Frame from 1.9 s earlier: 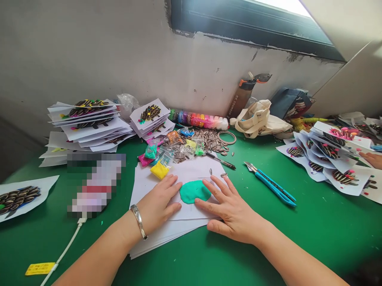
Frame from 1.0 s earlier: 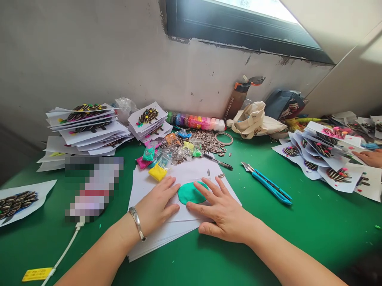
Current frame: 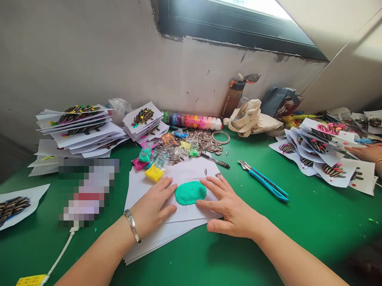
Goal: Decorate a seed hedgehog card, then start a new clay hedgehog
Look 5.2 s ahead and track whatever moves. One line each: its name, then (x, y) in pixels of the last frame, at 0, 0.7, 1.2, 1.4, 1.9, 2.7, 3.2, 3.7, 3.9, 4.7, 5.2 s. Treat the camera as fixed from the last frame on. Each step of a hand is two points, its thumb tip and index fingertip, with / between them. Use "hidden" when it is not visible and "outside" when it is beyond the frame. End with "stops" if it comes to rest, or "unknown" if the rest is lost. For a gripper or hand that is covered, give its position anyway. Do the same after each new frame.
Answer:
right hand: (206, 229)/(196, 204) (204, 204)/(198, 183) (196, 220)/(189, 193) (195, 220)/(188, 194) (194, 218)/(188, 191) (195, 213)/(190, 189) (196, 208)/(192, 186) (193, 213)/(188, 189) (194, 210)/(189, 188) (203, 195)/(201, 177) (195, 226)/(186, 199)

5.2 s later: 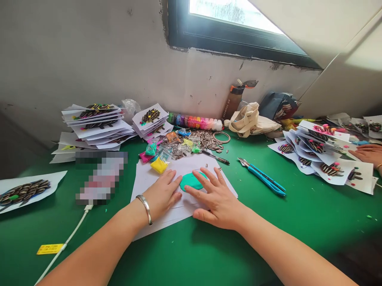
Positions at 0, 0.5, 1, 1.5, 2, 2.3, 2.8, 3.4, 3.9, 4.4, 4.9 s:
small plastic bag of yellow clay: (159, 165) (159, 165) (159, 165) (159, 165) (159, 165) (159, 165) (159, 165) (159, 165) (159, 165) (157, 166) (167, 154)
small white card with pencil outline: (189, 195) (189, 195) (189, 195) (189, 195) (189, 195) (189, 195) (189, 195) (194, 185) (190, 185) (189, 185) (190, 189)
left hand: (180, 192)/(182, 178) (180, 193)/(181, 177) (180, 192)/(183, 177) (180, 191)/(183, 176) (180, 190)/(182, 176) (179, 190)/(183, 175) (180, 190)/(183, 175) (179, 193)/(180, 176) (178, 193)/(181, 174) (174, 180)/(179, 180) (161, 167)/(163, 158)
right hand: (195, 211)/(187, 187) (193, 214)/(185, 192) (192, 208)/(186, 184) (191, 206)/(186, 181) (199, 190)/(200, 171) (199, 189)/(200, 169) (199, 187)/(201, 168) (221, 174)/(215, 170) (199, 153)/(193, 155) (176, 153)/(177, 154) (176, 150)/(173, 153)

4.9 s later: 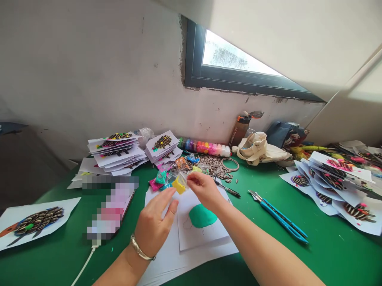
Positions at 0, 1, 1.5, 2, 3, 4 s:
small plastic bag of yellow clay: (180, 184) (200, 211) (200, 209) (199, 210) (202, 211) (203, 211)
left hand: (176, 203)/(177, 191) (208, 207)/(202, 209) (209, 206)/(203, 208) (208, 206)/(202, 208) (209, 205)/(206, 208) (209, 204)/(203, 206)
right hand: (189, 182)/(186, 183) (213, 206)/(215, 211) (217, 204)/(219, 215) (217, 204)/(214, 213) (214, 213)/(215, 221) (212, 209)/(208, 219)

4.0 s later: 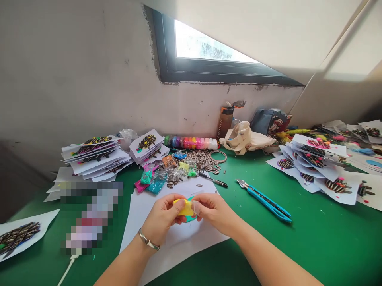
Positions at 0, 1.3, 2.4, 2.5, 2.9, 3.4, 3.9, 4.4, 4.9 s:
left hand: (188, 199)/(186, 202) (192, 207)/(190, 205) (190, 203)/(187, 204) (191, 204)/(188, 205) (190, 204)/(187, 203) (181, 193)/(180, 196) (181, 191)/(180, 199) (184, 194)/(183, 209) (187, 201)/(187, 213)
right hand: (192, 204)/(190, 214) (190, 209)/(191, 214) (191, 208)/(192, 212) (191, 212)/(193, 213) (194, 213)/(192, 212) (198, 198)/(198, 201) (198, 200)/(193, 201) (197, 202)/(191, 203) (198, 209)/(193, 194)

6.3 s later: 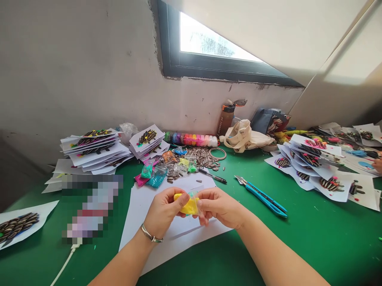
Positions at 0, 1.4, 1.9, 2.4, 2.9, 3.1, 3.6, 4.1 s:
small plastic bag of yellow clay: (189, 204) (188, 208) (186, 207) (184, 206) (182, 205) (182, 206) (181, 205) (181, 202)
left hand: (192, 194)/(189, 198) (197, 200)/(187, 202) (196, 199)/(186, 202) (191, 197)/(186, 197) (191, 196)/(185, 196) (191, 197)/(184, 197) (191, 196)/(183, 196) (189, 193)/(183, 193)
right hand: (196, 206)/(194, 210) (199, 204)/(196, 209) (195, 203)/(191, 201) (195, 204)/(194, 195) (196, 205)/(186, 199) (195, 206)/(187, 201) (195, 206)/(192, 208) (195, 201)/(192, 203)

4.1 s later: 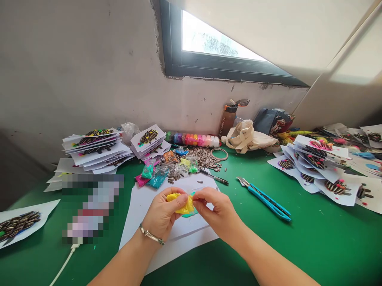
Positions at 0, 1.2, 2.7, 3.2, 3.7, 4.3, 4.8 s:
small plastic bag of yellow clay: (182, 203) (178, 200) (186, 202) (166, 187) (157, 179) (155, 174) (150, 182)
left hand: (190, 195)/(184, 195) (188, 191)/(181, 193) (193, 197)/(188, 192) (170, 179)/(166, 179) (162, 176)/(157, 171) (159, 172)/(157, 165) (181, 185)/(182, 185)
right hand: (196, 203)/(193, 204) (193, 210)/(188, 206) (204, 186)/(204, 197) (200, 188)/(199, 193) (203, 185)/(199, 188) (200, 190)/(198, 194) (199, 189)/(199, 197)

